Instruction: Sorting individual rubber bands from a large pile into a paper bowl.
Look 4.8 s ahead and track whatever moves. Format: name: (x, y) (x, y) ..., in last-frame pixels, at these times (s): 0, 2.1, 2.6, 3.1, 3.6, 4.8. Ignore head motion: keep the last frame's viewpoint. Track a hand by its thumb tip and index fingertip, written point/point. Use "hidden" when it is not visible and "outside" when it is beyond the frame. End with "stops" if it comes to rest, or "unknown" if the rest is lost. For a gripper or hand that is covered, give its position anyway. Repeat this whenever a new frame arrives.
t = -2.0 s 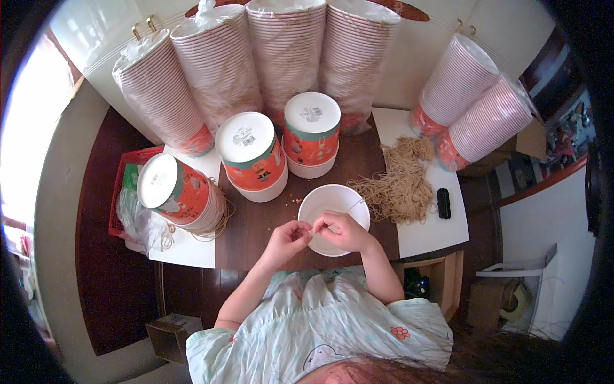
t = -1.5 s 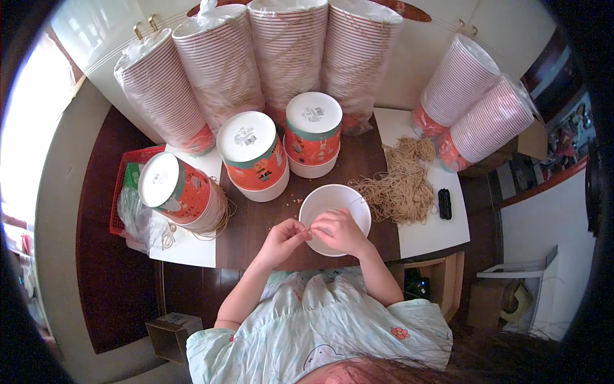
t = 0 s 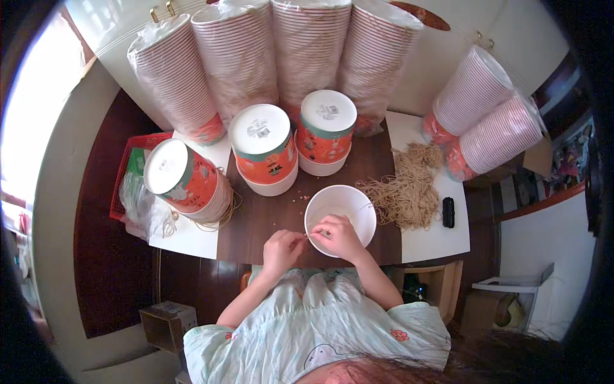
left hand: (303, 243)/(301, 237) (307, 237)/(308, 233) (293, 229)/(293, 230) (308, 238)/(307, 235) stops
right hand: (313, 236)/(316, 233) (315, 234)/(318, 231) (317, 233)/(319, 231) (317, 234)/(318, 231) (318, 232)/(319, 231) (328, 226)/(333, 213)

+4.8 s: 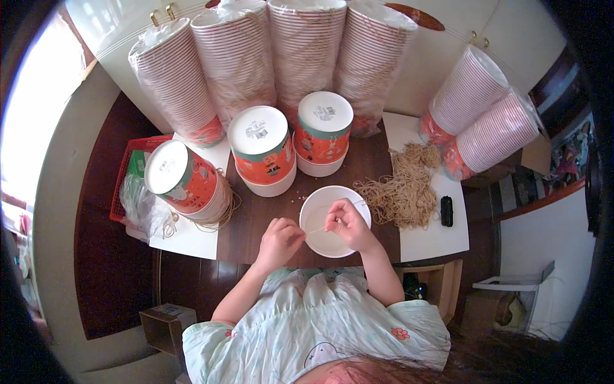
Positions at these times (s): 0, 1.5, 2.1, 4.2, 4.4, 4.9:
orange printed paper bucket: (334, 221) (335, 222) (154, 150) (179, 175) stops
orange printed paper bucket: (262, 145) (262, 145) (262, 145) (256, 137) (242, 122) (284, 198)
left hand: (303, 238)/(301, 234) (306, 232)/(302, 237) (168, 203)/(161, 206) (246, 156)/(243, 146) (223, 152)/(214, 141) (227, 201)/(238, 191)
right hand: (326, 225)/(331, 212) (322, 247)/(323, 243) (234, 263)/(226, 257) (368, 219)/(367, 215) (361, 218)/(361, 214) (350, 214)/(350, 198)

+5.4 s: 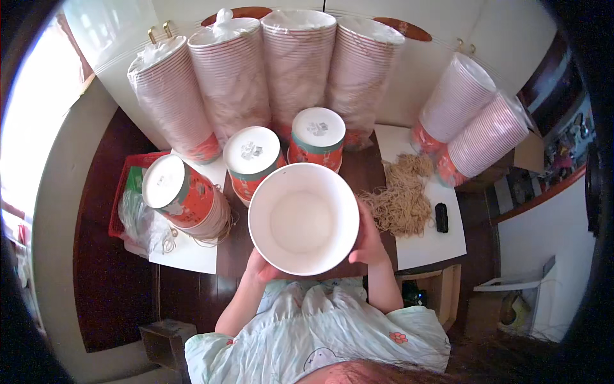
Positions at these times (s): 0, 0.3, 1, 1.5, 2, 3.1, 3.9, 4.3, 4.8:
orange printed paper bucket: (303, 218) (301, 218) (321, 232) (337, 236) (296, 218) (304, 243) (321, 249) (323, 248) (329, 251)
piece of twine: hidden hidden hidden hidden hidden (352, 220) (355, 208) (338, 218) (297, 240)
left hand: (269, 229)/(286, 221) (250, 220)/(264, 207) (267, 257)/(256, 246) (282, 266)/(273, 258) (255, 236)/(251, 231) (273, 245)/(274, 235) (291, 252)/(287, 242) (295, 255)/(291, 243) (296, 256)/(298, 247)
right hand: (344, 261)/(352, 196) (341, 266)/(362, 198) (339, 235)/(342, 214) (377, 305)/(379, 287) (332, 232)/(331, 217) (355, 220)/(354, 221) (359, 209)/(361, 209) (339, 220)/(340, 219) (303, 244)/(300, 240)

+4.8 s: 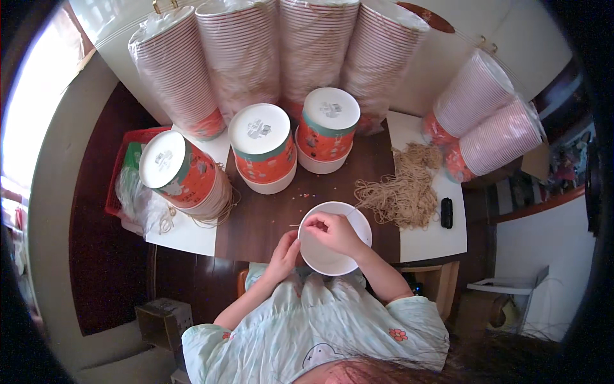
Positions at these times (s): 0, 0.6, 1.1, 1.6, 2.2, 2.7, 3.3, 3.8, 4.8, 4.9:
piece of twine: (301, 226) (307, 233) (305, 233) (301, 236) (291, 236) (300, 226) (301, 228) (296, 236) stops
left hand: (299, 242)/(301, 233) (303, 249)/(298, 229) (303, 249)/(299, 230) (295, 243)/(297, 234) (278, 236)/(279, 236) (288, 228)/(292, 222) (299, 234)/(300, 233) (292, 228)/(290, 226) (289, 242)/(287, 235) (289, 242)/(287, 236)
right hand: (308, 230)/(304, 227) (311, 235)/(312, 230) (308, 232)/(310, 230) (307, 235)/(309, 233) (305, 237)/(305, 230) (310, 235)/(309, 229) (310, 232)/(307, 228) (301, 249)/(302, 246) (303, 233)/(305, 229) (304, 233)/(305, 230)

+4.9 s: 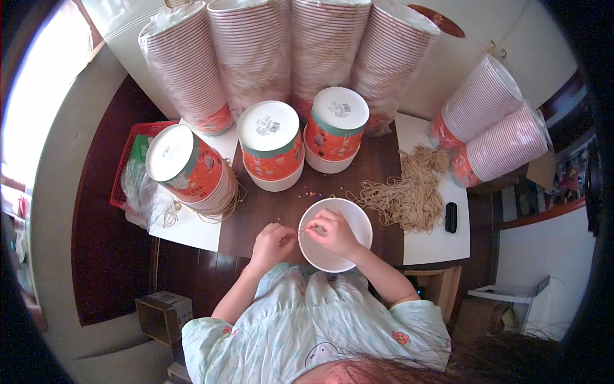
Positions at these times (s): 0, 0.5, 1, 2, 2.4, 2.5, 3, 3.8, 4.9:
left hand: (293, 240)/(292, 234) (296, 230)/(299, 224) (300, 233)/(299, 227) (298, 229)/(301, 226) (295, 230)/(294, 229) (291, 226)/(290, 225) (298, 236)/(296, 233) (298, 232)/(297, 228) (294, 236)/(292, 230)
right hand: (308, 231)/(310, 228) (308, 231)/(310, 228) (308, 231)/(309, 227) (308, 231)/(308, 227) (308, 230)/(309, 228) (307, 233)/(308, 231) (308, 231)/(308, 229) (307, 231)/(309, 229) (300, 228)/(301, 216)

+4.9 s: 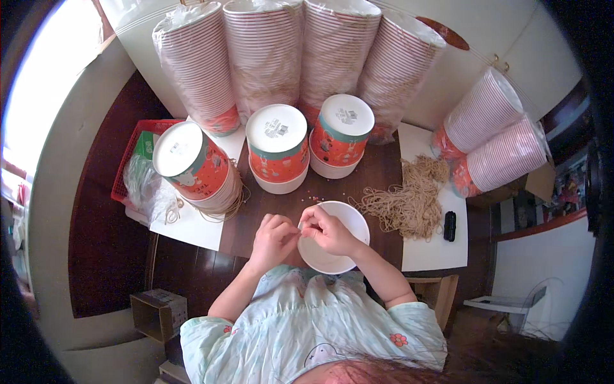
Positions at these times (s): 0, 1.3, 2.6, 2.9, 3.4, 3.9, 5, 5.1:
orange printed paper bucket: (333, 237) (329, 237) (327, 222) (324, 223) (328, 226) (344, 237) stops
piece of twine: (299, 229) (303, 235) (300, 234) (307, 231) (361, 245) (386, 237) (326, 226) (325, 227)
left hand: (296, 238)/(295, 232) (290, 233)/(289, 231) (287, 230)/(287, 227) (286, 231)/(286, 228) (291, 241)/(291, 239) (313, 260)/(313, 253) (318, 231)/(310, 231) (318, 232)/(309, 232)
right hand: (304, 230)/(304, 219) (315, 237)/(317, 230) (314, 242)/(315, 236) (325, 234)/(325, 227) (400, 244)/(395, 248) (402, 228)/(400, 229) (333, 229)/(335, 228) (332, 229)/(334, 228)

